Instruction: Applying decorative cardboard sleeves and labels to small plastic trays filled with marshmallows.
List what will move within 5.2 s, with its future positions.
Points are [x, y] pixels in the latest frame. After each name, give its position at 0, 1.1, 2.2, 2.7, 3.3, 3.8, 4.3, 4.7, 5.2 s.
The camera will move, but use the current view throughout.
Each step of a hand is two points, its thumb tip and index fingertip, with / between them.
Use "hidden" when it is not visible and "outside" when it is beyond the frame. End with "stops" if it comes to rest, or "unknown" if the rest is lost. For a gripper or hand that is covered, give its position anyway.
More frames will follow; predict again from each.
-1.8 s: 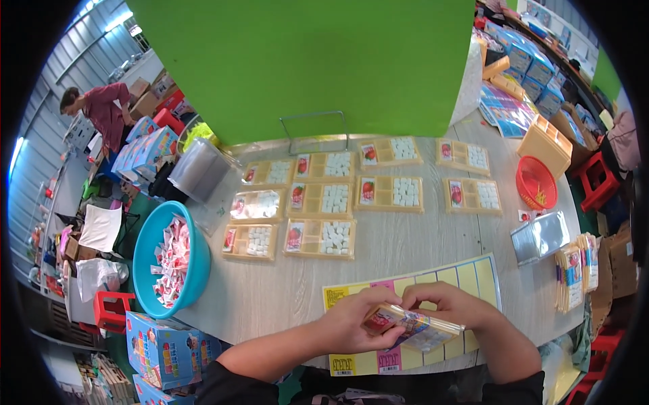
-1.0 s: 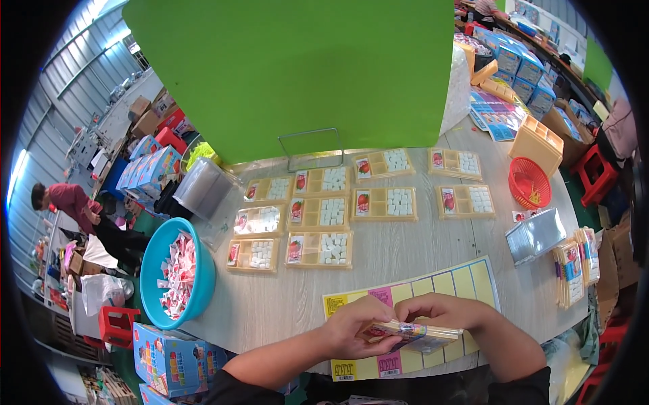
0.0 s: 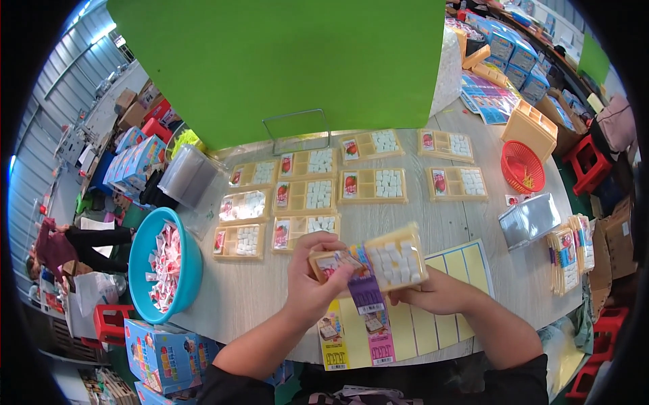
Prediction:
yellow plastic marshmallow tray: [371, 265] [387, 270] [381, 249] [387, 258] [383, 264] [394, 263] [400, 269] [371, 250] [390, 269]
purple label strip: [364, 278] [375, 278] [373, 257] [374, 267] [368, 273] [377, 274] [380, 279] [356, 261] [375, 274]
left hand: [349, 267]/[332, 240] [362, 264]/[357, 253] [355, 245]/[351, 234] [357, 254]/[354, 245] [351, 260]/[344, 248] [363, 259]/[360, 251] [368, 261]/[363, 250] [344, 244]/[341, 232] [368, 261]/[360, 249]
right hand: [392, 301]/[378, 286] [390, 293]/[380, 273] [401, 300]/[392, 275] [395, 285]/[390, 270] [391, 288]/[386, 274] [394, 288]/[390, 272] [392, 283]/[396, 263] [446, 236]/[448, 226] [420, 308]/[429, 262]

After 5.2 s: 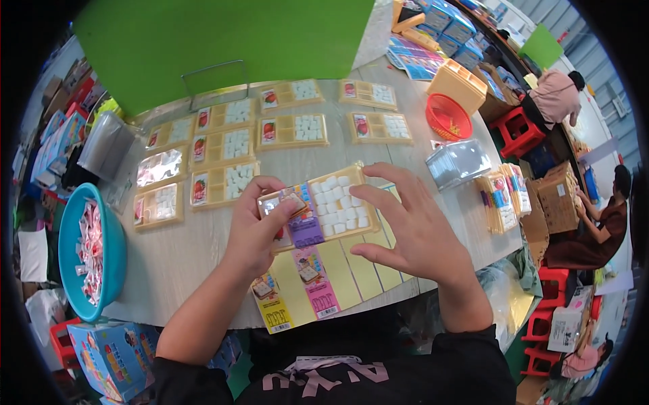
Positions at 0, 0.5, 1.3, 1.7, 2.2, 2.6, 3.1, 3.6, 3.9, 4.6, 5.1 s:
yellow plastic marshmallow tray: [317, 210] [316, 211] [327, 218] [380, 156] [323, 201] [307, 209] [304, 214] [298, 213] stops
purple label strip: [302, 217] [303, 217] [326, 220] [383, 174] [328, 209] [309, 211] [307, 217] [301, 216] [300, 214] [299, 213] [302, 218]
left hand: [293, 202]/[283, 192] [299, 207]/[285, 179] [268, 186]/[291, 172] [281, 206]/[300, 181] [312, 227]/[308, 183] [296, 213]/[290, 177] [301, 213]/[291, 191] [292, 210]/[286, 184] [292, 208]/[285, 183] [301, 214]/[299, 192] [313, 230]/[298, 203]
right hand: [357, 244]/[359, 192] [352, 241]/[353, 200] [351, 254]/[341, 194] [421, 199]/[363, 151] [368, 210]/[324, 203] [341, 218]/[342, 178] [335, 208]/[332, 195] [350, 191]/[340, 195] [346, 215]/[350, 197] [331, 220]/[332, 204] [325, 215]/[328, 199]

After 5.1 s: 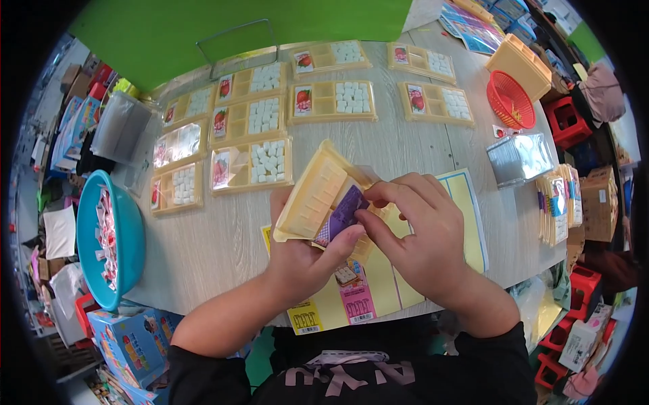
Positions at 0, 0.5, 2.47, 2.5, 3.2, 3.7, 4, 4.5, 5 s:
yellow plastic marshmallow tray: [333, 205] [332, 211] [341, 197] [340, 197] [349, 205] [347, 207] [346, 209] [341, 211] [335, 216]
purple label strip: [343, 215] [341, 219] [345, 241] [345, 241] [356, 220] [355, 222] [352, 222] [346, 219] [343, 225]
left hand: [355, 230]/[338, 193] [359, 243]/[351, 202] [366, 236]/[355, 192] [367, 236]/[355, 192] [370, 248]/[362, 196] [371, 248]/[360, 197] [367, 249]/[363, 195] [342, 225]/[348, 192] [348, 222]/[351, 199]
right hand: [372, 212]/[377, 195] [370, 211]/[377, 198] [387, 203]/[394, 190] [387, 205]/[394, 190] [389, 209]/[401, 206] [389, 209]/[398, 207] [382, 208]/[390, 207] [375, 214]/[384, 210] [371, 222]/[389, 213]

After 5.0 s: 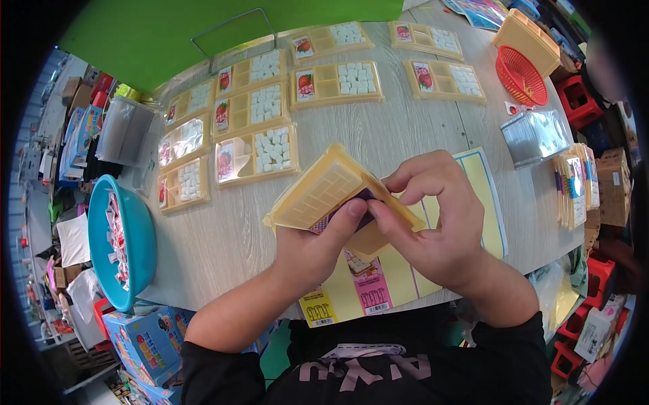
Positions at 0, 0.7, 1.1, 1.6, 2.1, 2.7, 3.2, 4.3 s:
yellow plastic marshmallow tray: [343, 202] [331, 200] [329, 203] [325, 201] [321, 196] [340, 204] [353, 210] [352, 201]
purple label strip: [351, 212] [341, 203] [342, 207] [339, 209] [337, 205] [347, 213] [359, 216] [350, 197]
left hand: [356, 208]/[359, 183] [351, 196]/[353, 179] [340, 196]/[346, 177] [347, 202]/[352, 181] [342, 193]/[342, 176] [357, 205]/[362, 182] [340, 194]/[362, 178] [323, 183]/[340, 158]
right hand: [381, 207]/[399, 196] [380, 205]/[377, 196] [383, 218]/[371, 200] [380, 240]/[365, 211] [378, 236]/[360, 222] [372, 206]/[370, 179] [373, 204]/[372, 190] [362, 188]/[354, 176]

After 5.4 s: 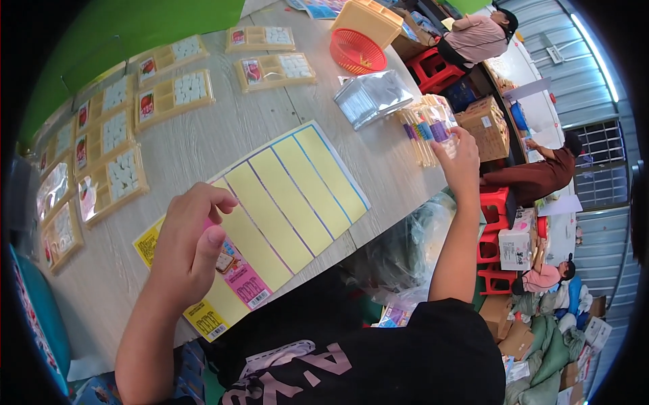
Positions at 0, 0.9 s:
right hand: [436, 143]/[455, 130] [426, 139]/[442, 122]

